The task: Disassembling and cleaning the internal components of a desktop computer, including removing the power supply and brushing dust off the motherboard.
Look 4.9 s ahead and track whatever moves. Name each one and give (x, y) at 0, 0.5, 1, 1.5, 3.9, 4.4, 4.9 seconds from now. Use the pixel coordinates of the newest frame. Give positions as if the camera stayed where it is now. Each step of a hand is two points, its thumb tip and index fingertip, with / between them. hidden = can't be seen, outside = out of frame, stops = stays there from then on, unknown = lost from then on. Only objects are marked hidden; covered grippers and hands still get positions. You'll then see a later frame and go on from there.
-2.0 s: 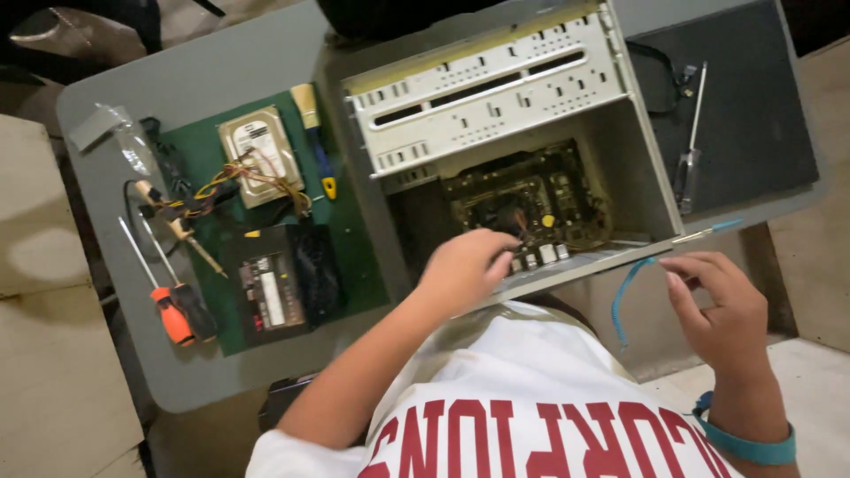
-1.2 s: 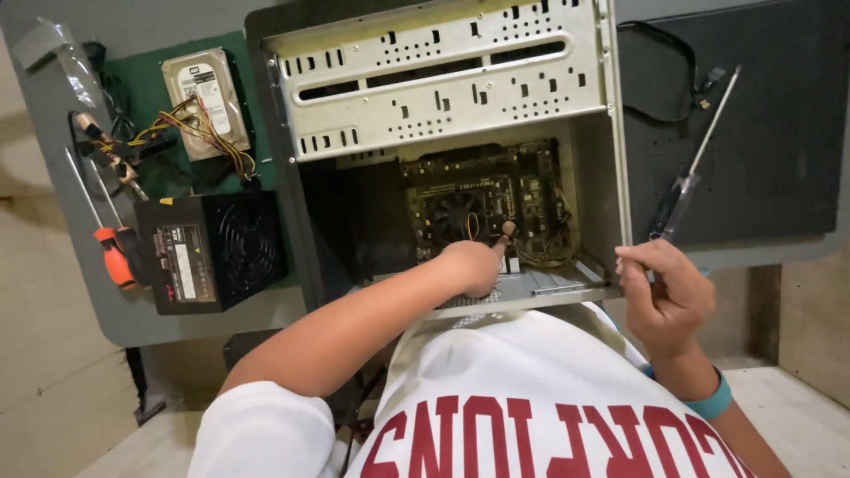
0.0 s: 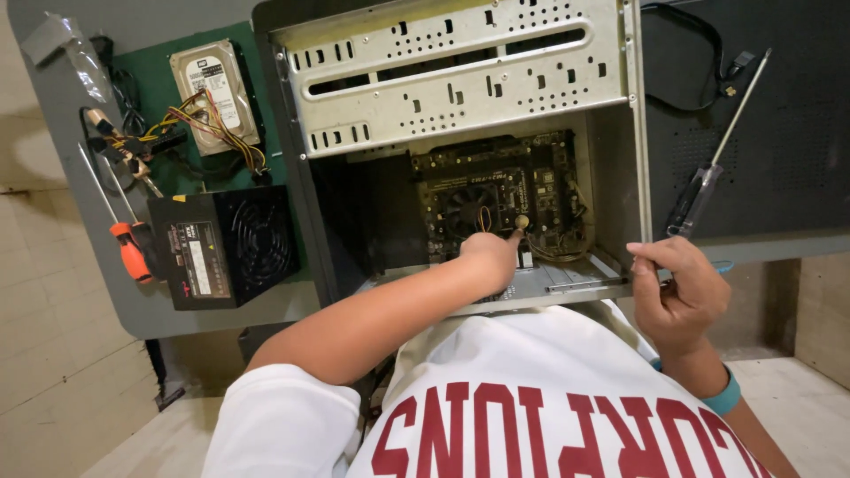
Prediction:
paintbrush with blue and yellow handle: (260, 105) (260, 105) (260, 105) (260, 105) (260, 105) (297, 55) (237, 53)
left hand: (486, 268)/(521, 233) (495, 260)/(521, 240) (507, 215)/(509, 230) (532, 218)/(532, 224) (154, 206)/(131, 202) (304, 68)/(308, 76) (258, 68)/(243, 77)

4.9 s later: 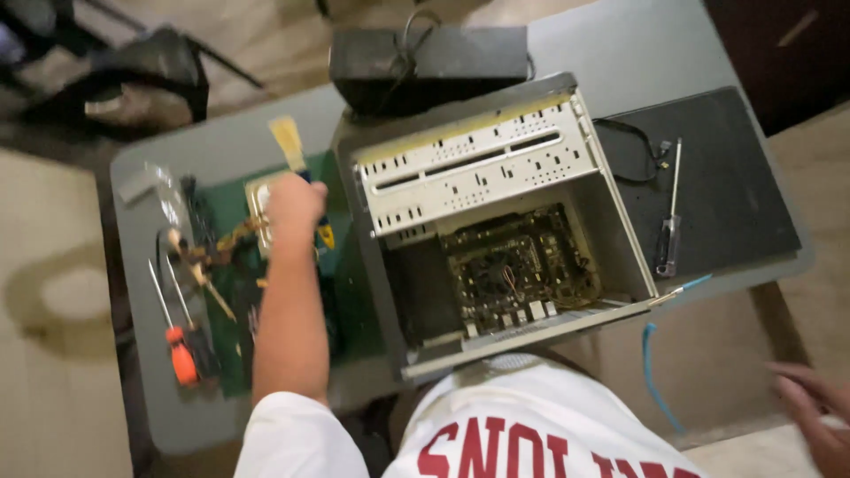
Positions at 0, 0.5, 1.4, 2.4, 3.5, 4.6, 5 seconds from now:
paintbrush with blue and yellow handle: (304, 181) (480, 287) (463, 228) (390, 240) (416, 245) (412, 245) (415, 266)
left hand: (319, 189)/(304, 197) (506, 308)/(503, 309) (374, 304)/(351, 279) stops
right hand: (780, 377)/(768, 372) (516, 335)/(496, 289) (475, 240)/(474, 223) (394, 242)/(403, 247) (414, 251)/(421, 264) stops

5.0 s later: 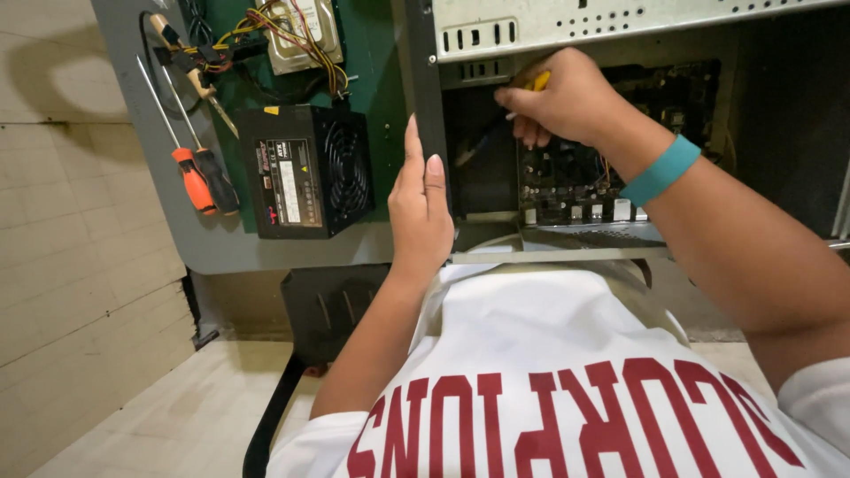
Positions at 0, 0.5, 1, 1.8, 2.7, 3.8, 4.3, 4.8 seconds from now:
paintbrush with blue and yellow handle: (498, 122) (478, 150) (472, 155) (470, 179) (468, 116) hidden (473, 81) (480, 62)
left hand: (431, 163)/(409, 120) (432, 164)/(411, 122) (431, 159)/(411, 115) (434, 158)/(414, 116) (433, 162)/(413, 121) (441, 161)/(412, 123) (442, 176)/(420, 132) (446, 177)/(421, 136)
right hand: (496, 96)/(513, 119) (474, 152)/(472, 140) (463, 157)/(465, 148) (463, 178)/(465, 169) (469, 143)/(465, 127) (450, 133)/(449, 122) (460, 110)/(448, 83) (478, 84)/(481, 75)

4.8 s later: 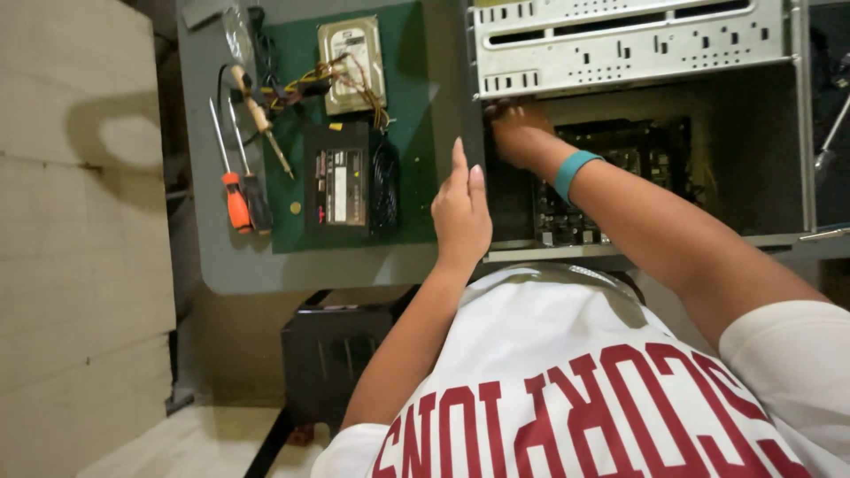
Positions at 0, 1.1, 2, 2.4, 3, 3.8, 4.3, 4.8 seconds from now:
paintbrush with blue and yellow handle: (495, 112) (497, 117) hidden hidden (524, 115) (629, 115) (586, 128) (720, 192)
right hand: (493, 129)/(495, 122) (497, 124)/(503, 122) (495, 124)/(503, 114) (498, 115)/(498, 112) (532, 159)/(531, 148) (628, 120)/(628, 119) (596, 135)/(586, 131) (727, 164)/(712, 182)

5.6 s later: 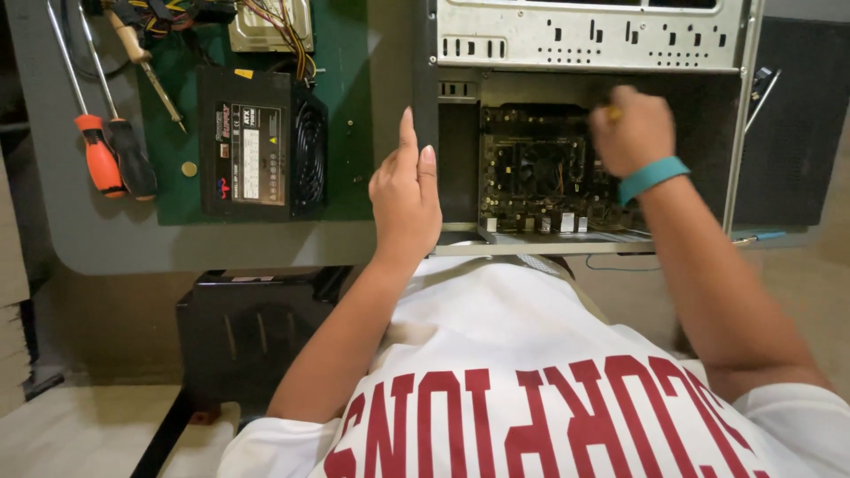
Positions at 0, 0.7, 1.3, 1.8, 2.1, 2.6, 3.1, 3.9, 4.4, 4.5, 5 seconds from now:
paintbrush with blue and yellow handle: (604, 119) (524, 112) (664, 100) (625, 93) (632, 95) (627, 101) (666, 104) (659, 88) (668, 83) (660, 92) (657, 92)
right hand: (605, 111)/(613, 126) (538, 123)/(525, 111) (648, 116)/(646, 104) (616, 89)/(633, 103) (624, 93)/(640, 107) (616, 109)/(612, 98) (668, 118)/(651, 119) (663, 93)/(647, 101) (680, 82)/(684, 80) (683, 89)/(679, 99) (679, 102)/(678, 89)

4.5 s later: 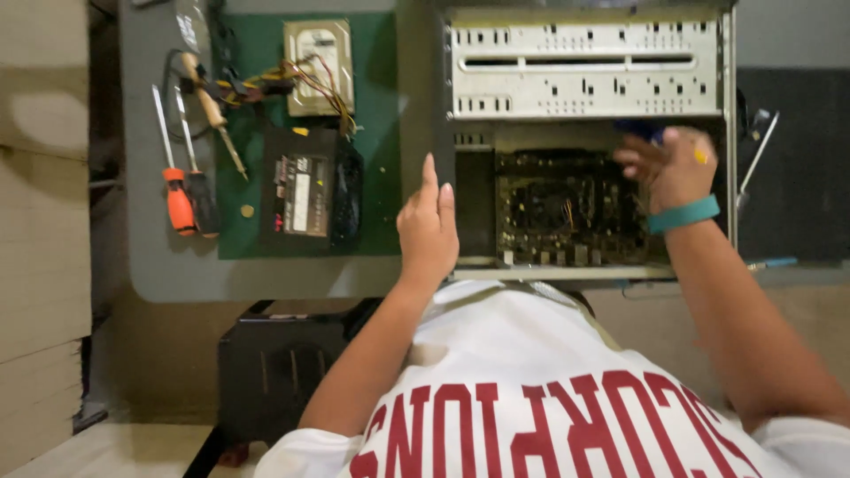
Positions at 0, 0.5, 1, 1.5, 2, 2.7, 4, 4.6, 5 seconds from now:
paintbrush with blue and yellow handle: (651, 133) (648, 133) (584, 151) (535, 133) (550, 132) stops
left hand: (445, 189)/(428, 156) (448, 192)/(431, 157) (480, 136)/(456, 89) (455, 143)/(458, 90) (457, 144)/(460, 101) stops
right hand: (671, 130)/(669, 138) (669, 141)/(667, 129) (591, 161)/(584, 149) (534, 124)/(534, 114) (552, 129)/(549, 129) (556, 129)/(550, 117) (563, 140)/(560, 127) stops

